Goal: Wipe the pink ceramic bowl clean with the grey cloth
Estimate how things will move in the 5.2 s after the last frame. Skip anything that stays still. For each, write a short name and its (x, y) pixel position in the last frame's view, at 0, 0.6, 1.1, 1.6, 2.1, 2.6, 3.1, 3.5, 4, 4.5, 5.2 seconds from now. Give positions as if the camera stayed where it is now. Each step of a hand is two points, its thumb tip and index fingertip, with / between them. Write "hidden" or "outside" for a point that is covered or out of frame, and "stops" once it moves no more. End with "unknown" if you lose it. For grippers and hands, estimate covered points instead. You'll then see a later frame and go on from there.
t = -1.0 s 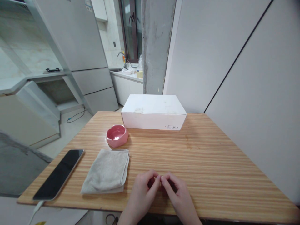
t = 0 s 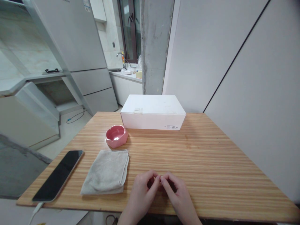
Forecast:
pink ceramic bowl: (116, 136) (116, 136) (116, 136) (116, 136) (128, 133) (156, 137) stops
grey cloth: (107, 172) (107, 172) (107, 172) (107, 172) (107, 172) (107, 172) (107, 172) (107, 172) (137, 170) (174, 183) (191, 132)
left hand: (160, 176)/(161, 187) (160, 176)/(161, 187) (161, 176)/(161, 186) (118, 137)/(105, 124) (132, 138)/(123, 126) (159, 145)/(151, 129) (155, 145)/(146, 125) (107, 197)/(118, 170) (138, 185)/(146, 171) (181, 202)/(180, 179) (161, 147)/(152, 129)
right hand: (160, 177)/(160, 189) (160, 177)/(160, 188) (161, 177)/(161, 189) (161, 177)/(162, 190) (162, 177)/(163, 189) (162, 175)/(163, 188) (162, 176)/(163, 189) (159, 178)/(161, 189) (162, 170)/(156, 173) (172, 168)/(168, 172) (193, 130)/(191, 129)

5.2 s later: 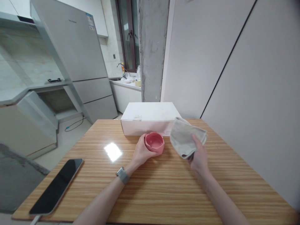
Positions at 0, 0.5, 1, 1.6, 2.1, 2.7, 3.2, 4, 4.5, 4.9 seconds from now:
pink ceramic bowl: (154, 142) (147, 148) (152, 157) (154, 159) (153, 164) (154, 158) (154, 162) (154, 162) (156, 162) (158, 160)
grey cloth: (187, 138) (155, 140) (158, 141) (159, 141) (158, 142) (159, 138) (158, 141) (157, 141) (157, 141) (160, 138)
left hand: (160, 153)/(151, 135) (162, 159)/(151, 137) (151, 143)/(153, 140) (151, 143)/(152, 142) (152, 141)/(157, 146) (153, 144)/(155, 140) (150, 142)/(158, 146) (151, 140)/(160, 144) (153, 143)/(157, 148) (155, 147)/(157, 147)
right hand: (190, 136)/(188, 134) (156, 154)/(149, 146) (155, 157)/(153, 158) (153, 153)/(153, 157) (154, 155)/(157, 163) (154, 149)/(154, 155) (155, 149)/(155, 158) (154, 153)/(155, 161) (155, 151)/(156, 160) (157, 150)/(159, 158)

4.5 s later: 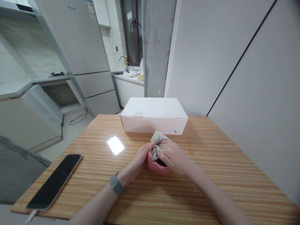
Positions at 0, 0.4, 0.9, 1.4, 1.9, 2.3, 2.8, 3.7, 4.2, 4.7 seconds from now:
pink ceramic bowl: (156, 163) (159, 161) (159, 164) (160, 162) (161, 161) (157, 157) (156, 164) (158, 160) (157, 157) (154, 159)
grey cloth: (158, 143) (161, 140) (160, 142) (161, 139) (163, 139) (163, 137) (159, 142) (162, 139) (162, 137) (161, 139)
right hand: (156, 152)/(157, 160) (158, 151)/(160, 159) (159, 151)/(162, 161) (159, 149)/(160, 156) (161, 147)/(164, 157) (158, 147)/(158, 153) (155, 154)/(158, 161) (158, 149)/(160, 157) (158, 148)/(159, 155) (156, 151)/(159, 159)

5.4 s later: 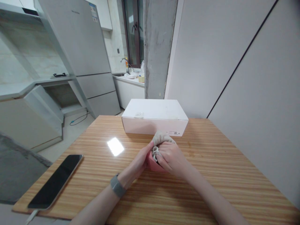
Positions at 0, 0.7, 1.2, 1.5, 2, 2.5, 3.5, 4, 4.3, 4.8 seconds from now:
pink ceramic bowl: (154, 162) (153, 161) (157, 159) (156, 161) (153, 160) (156, 156) (153, 163) (155, 155) (152, 160) (154, 159)

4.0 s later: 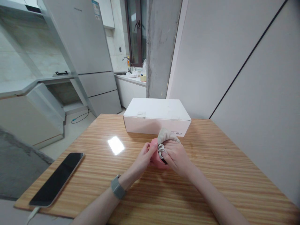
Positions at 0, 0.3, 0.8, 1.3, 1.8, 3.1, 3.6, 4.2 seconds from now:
left hand: (156, 144)/(157, 147) (153, 140)/(165, 145) (153, 142)/(161, 147) (155, 144)/(160, 146) (153, 143)/(156, 146) (153, 142)/(161, 142) stops
right hand: (161, 150)/(162, 159) (158, 156)/(160, 163) (159, 155)/(159, 161) (164, 151)/(163, 160) (160, 151)/(158, 158) (162, 152)/(159, 158) (160, 154)/(159, 160) (159, 157)/(159, 162)

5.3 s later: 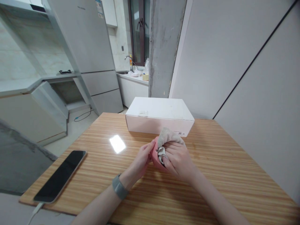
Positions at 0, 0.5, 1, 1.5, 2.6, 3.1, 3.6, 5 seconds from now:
pink ceramic bowl: (156, 157) (155, 158) (159, 151) (155, 156) (156, 165) (158, 158) hidden (166, 153)
grey cloth: (167, 138) (166, 139) (172, 136) (167, 140) (164, 142) (167, 139) (172, 140) (176, 140)
left hand: (155, 141)/(161, 147) (155, 140)/(163, 146) (159, 147)/(162, 142) (156, 141)/(165, 142) (155, 141)/(165, 145) (155, 140)/(164, 145) unknown
right hand: (162, 156)/(160, 160) (162, 158)/(161, 163) (168, 150)/(166, 159) (161, 157)/(160, 161) (161, 155)/(162, 166) (163, 152)/(165, 161) (180, 134)/(174, 139) (176, 136)/(171, 134)

